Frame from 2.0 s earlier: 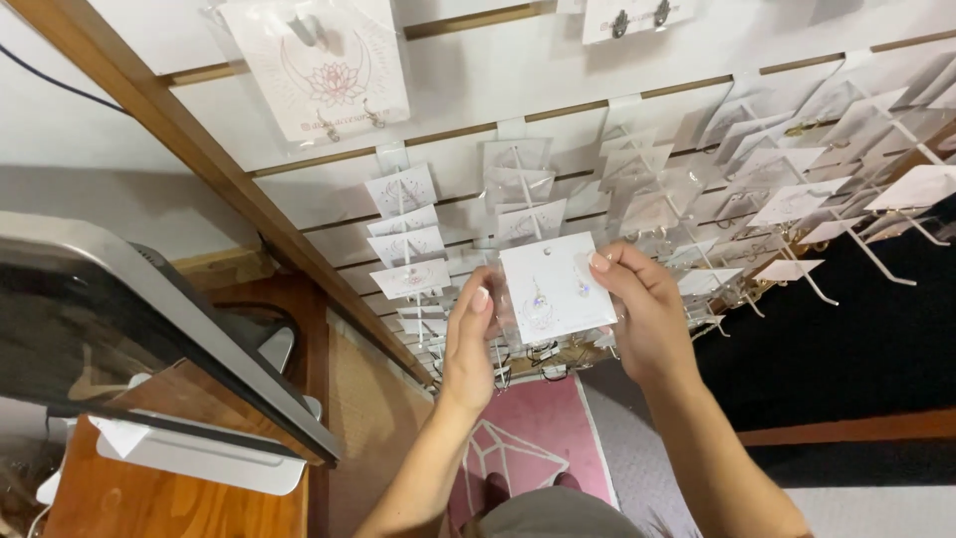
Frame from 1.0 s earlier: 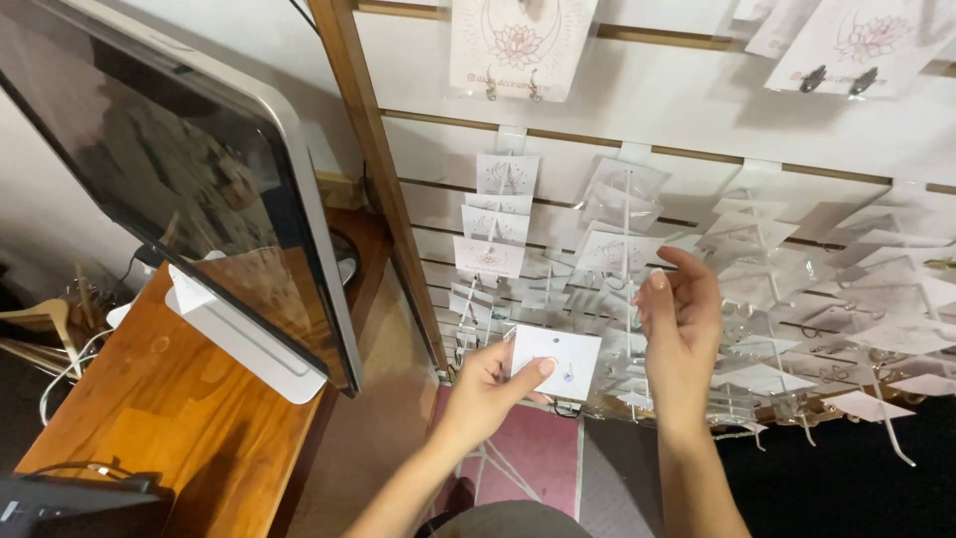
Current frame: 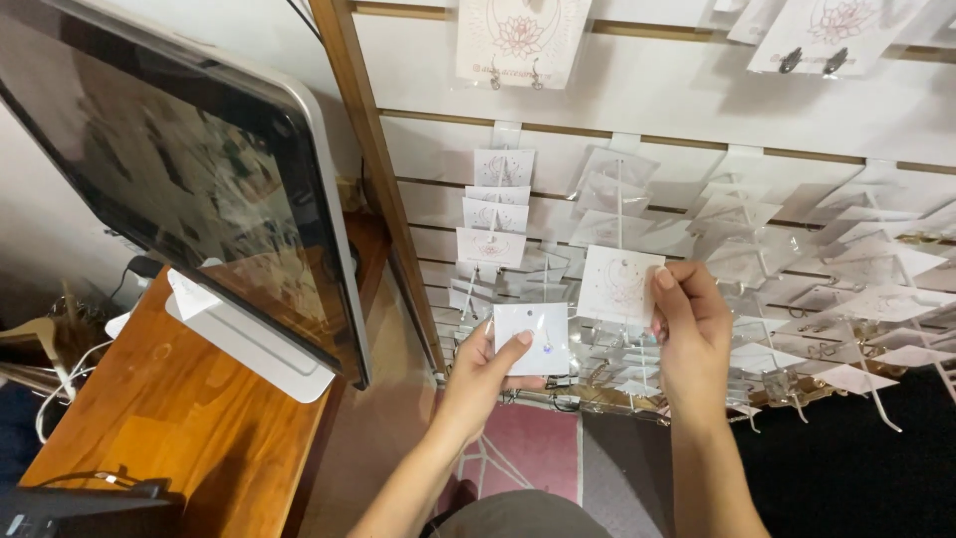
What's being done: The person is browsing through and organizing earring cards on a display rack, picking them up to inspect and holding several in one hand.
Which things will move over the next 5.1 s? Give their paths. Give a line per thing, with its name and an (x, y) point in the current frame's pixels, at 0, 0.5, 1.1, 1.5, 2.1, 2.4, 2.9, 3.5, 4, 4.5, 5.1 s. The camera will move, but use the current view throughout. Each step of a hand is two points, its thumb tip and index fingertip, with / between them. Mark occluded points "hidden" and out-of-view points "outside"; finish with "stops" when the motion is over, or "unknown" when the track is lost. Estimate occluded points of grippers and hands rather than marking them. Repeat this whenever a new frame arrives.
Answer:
bagged white card with purple crystal earrings: (532, 339) (527, 311) hidden hidden hidden hidden hidden hidden hidden hidden hidden
bagged white card with small earrings: (620, 285) (576, 332) (562, 327) (550, 321) (543, 332) (523, 318) hidden hidden hidden hidden hidden
bagged cream lotus earring card: (612, 230) (612, 230) (612, 230) (621, 234) (618, 264) (621, 284) (562, 308) (557, 314) (542, 316) (524, 314) (531, 302)
bagged lotus card with silver hoop earrings: hidden hidden (617, 187) (617, 187) (617, 187) (617, 187) (617, 187) (617, 187) (612, 222) (627, 272) (581, 311)
left hand: (526, 335)/(530, 325) (540, 315)/(553, 304) (568, 333)/(565, 317) (555, 324)/(551, 309) (537, 318)/(540, 307) (513, 309)/(518, 300) (532, 304)/(547, 293) (558, 325)/(554, 319) (548, 320)/(545, 313) (528, 312)/(526, 309) (543, 303)/(554, 302)
right hand: (661, 276)/(655, 297) (616, 318)/(605, 330) (660, 256)/(672, 243) (641, 240)/(651, 231) (646, 276)/(637, 286) (654, 288)/(650, 301) (589, 308)/(583, 321) (650, 228)/(666, 219) (645, 224)/(638, 233) (661, 263)/(653, 281) (612, 295)/(609, 314)

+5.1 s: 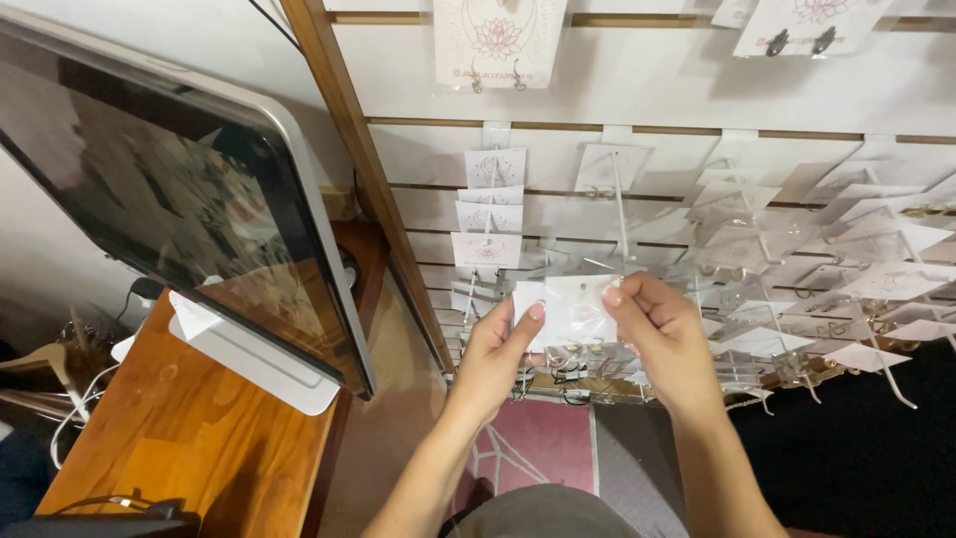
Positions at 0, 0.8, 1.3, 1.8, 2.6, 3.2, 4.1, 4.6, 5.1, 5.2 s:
bagged lotus card with silver hoop earrings: (581, 309) (554, 319) (544, 318) (554, 325) (567, 332) (569, 331) (560, 331) (553, 330) hidden hidden
bagged lotus card with silver hoop earrings: (611, 169) (611, 169) (608, 200) (604, 239) (628, 280) (656, 270) (619, 259) (639, 295) (559, 331) (560, 326)
left hand: (543, 303)/(554, 301) (558, 327)/(557, 327) (545, 326)/(543, 327) (555, 333)/(551, 333) (569, 336)/(566, 337) (570, 337)/(566, 335) (560, 342)/(559, 342) (553, 339)/(559, 332) (527, 325)/(547, 321) (509, 312)/(539, 319)
right hand: (612, 290)/(610, 309) (634, 210)/(640, 193) (643, 196)/(630, 214) (647, 242)/(631, 262) (674, 276)/(675, 300) (687, 266)/(672, 276) (655, 276)/(671, 318) (648, 340)/(671, 307) (594, 331)/(596, 348) (594, 329)/(599, 339)

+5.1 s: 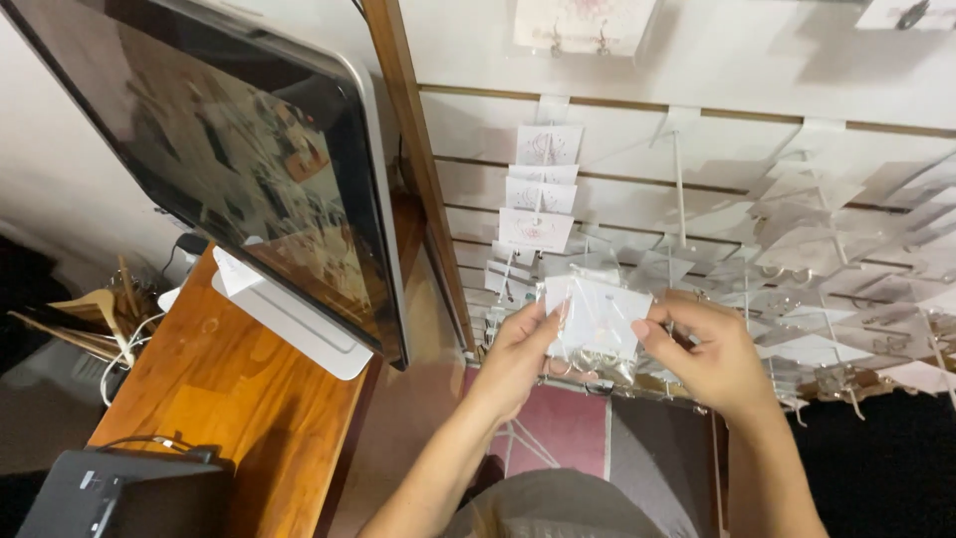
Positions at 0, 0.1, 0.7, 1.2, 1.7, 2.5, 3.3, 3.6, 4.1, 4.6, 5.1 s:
bagged lotus card with silver hoop earrings: hidden hidden hidden (577, 298) (577, 307) (569, 307) (578, 305) (599, 316) (606, 313) (676, 274) (670, 270)
bagged lotus card with silver hoop earrings: (605, 318) (606, 314) (607, 317) (630, 315) (694, 282) (678, 256) (670, 162) stops
left hand: (571, 309)/(590, 307) (552, 294)/(582, 305) (604, 330)/(597, 318) (595, 318)/(593, 309) (573, 322)/(572, 318) (568, 320)/(569, 318) (573, 320)/(570, 310) (599, 330)/(592, 317) (579, 316)/(582, 311) (566, 313)/(571, 309) (565, 312)/(570, 306)
right hand: (641, 322)/(641, 339) (641, 320)/(645, 331) (634, 310)/(649, 278) (654, 306)/(647, 305) (732, 251)/(730, 273) (713, 227)/(709, 242) (665, 255)/(703, 233) (615, 291)/(621, 287) (626, 283)/(626, 289) (727, 240)/(723, 246) (700, 226)/(700, 239)

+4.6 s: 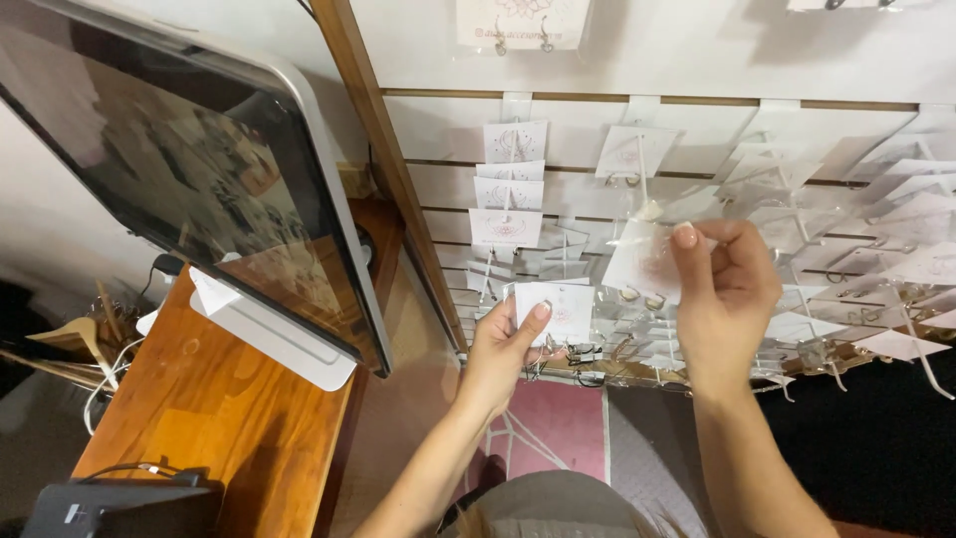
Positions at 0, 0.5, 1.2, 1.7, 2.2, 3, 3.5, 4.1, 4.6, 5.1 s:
bagged cream lotus earring card: (554, 312) (542, 309) (534, 316) (530, 327) (539, 332) (533, 329) (545, 320) (610, 270) (630, 259) (618, 181)
bagged lotus card with silver hoop earrings: (647, 262) (622, 255) (611, 247) (607, 256) (612, 236) (600, 215) (611, 194) stops
right hand: (690, 225)/(687, 231) (663, 214)/(664, 226) (658, 201)/(656, 218) (671, 209)/(675, 205) (688, 209)/(694, 185) (630, 200)/(651, 175) (591, 301)/(601, 302) (687, 245)/(680, 256) (680, 225)/(683, 245) (669, 185)/(672, 188)

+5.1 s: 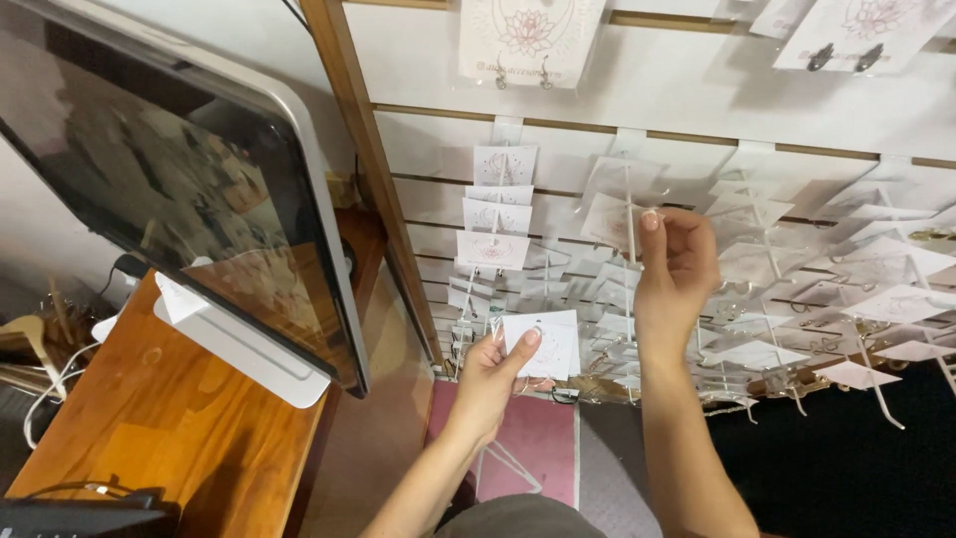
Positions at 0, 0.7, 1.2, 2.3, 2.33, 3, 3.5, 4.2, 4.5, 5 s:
bagged white card with purple crystal earrings: hidden (532, 307) (533, 302) (550, 337) (551, 338) (547, 328) (602, 324) (636, 299) stops
bagged white card with small earrings: (538, 345) (545, 334) (559, 334) (621, 276) (619, 270) (625, 230) stops
bagged cream lotus earring card: (617, 223) (623, 195) stops
left hand: (536, 337)/(546, 334) (540, 320)/(538, 315) (524, 314)/(541, 315) (537, 325)/(546, 341) (538, 324)/(546, 341) (535, 313)/(545, 325) (574, 315)/(575, 308) (630, 261)/(615, 283) (634, 264)/(615, 284) (639, 263)/(626, 273)
right hand: (654, 216)/(656, 218) (570, 326)/(594, 319) (586, 323)/(596, 327) (648, 271)/(663, 248) (648, 266)/(667, 242) (617, 303)/(624, 287) (649, 310)/(644, 305) (673, 259)/(674, 282) (676, 256)/(673, 279) (659, 261)/(660, 273)

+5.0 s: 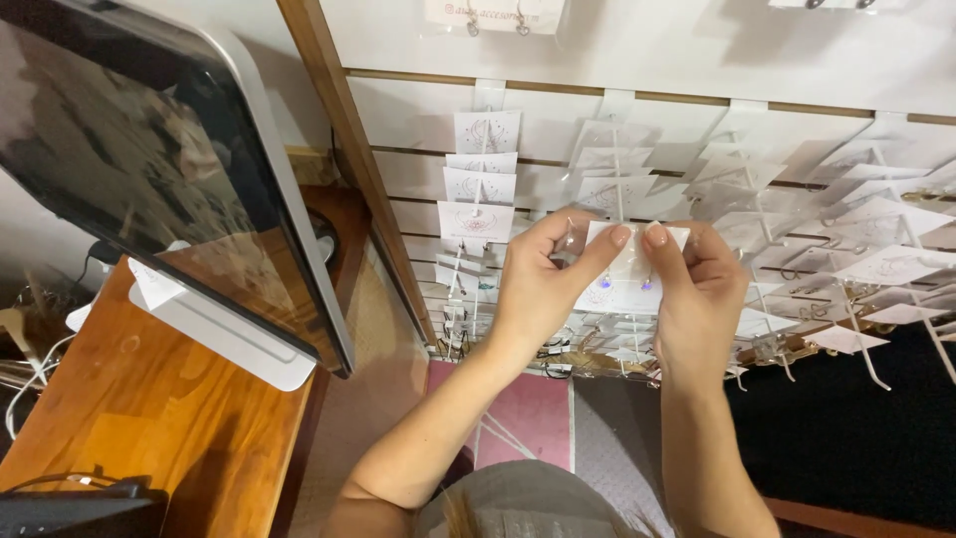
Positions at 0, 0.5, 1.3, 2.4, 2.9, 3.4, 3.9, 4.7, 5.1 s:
bagged white card with purple crystal earrings: (629, 267) (618, 265) (612, 259) (612, 234) stops
white card with pink lotus: (475, 221) (475, 221) (475, 221) (475, 221) (478, 233) (473, 241) (436, 307) (422, 318) (426, 315)
white card with speckled lotus print: (480, 187) (480, 187) (480, 187) (480, 187) (480, 187) (480, 187) (480, 187) (472, 226) (473, 222)
left hand: (628, 228)/(615, 240) (609, 225)/(599, 235) (606, 219)/(584, 245) (443, 256)/(423, 236) (456, 234)/(456, 220) (441, 235)/(456, 235) (414, 305)/(426, 314) (423, 313)/(420, 314) (425, 304)/(433, 303)
right hand: (649, 228)/(650, 240) (636, 225)/(633, 243) (639, 217)/(636, 241) (535, 282)/(533, 253) (520, 246)/(499, 248) (515, 245)/(499, 267) (520, 230)/(520, 215) (503, 239)/(486, 251) (500, 231)/(485, 246)

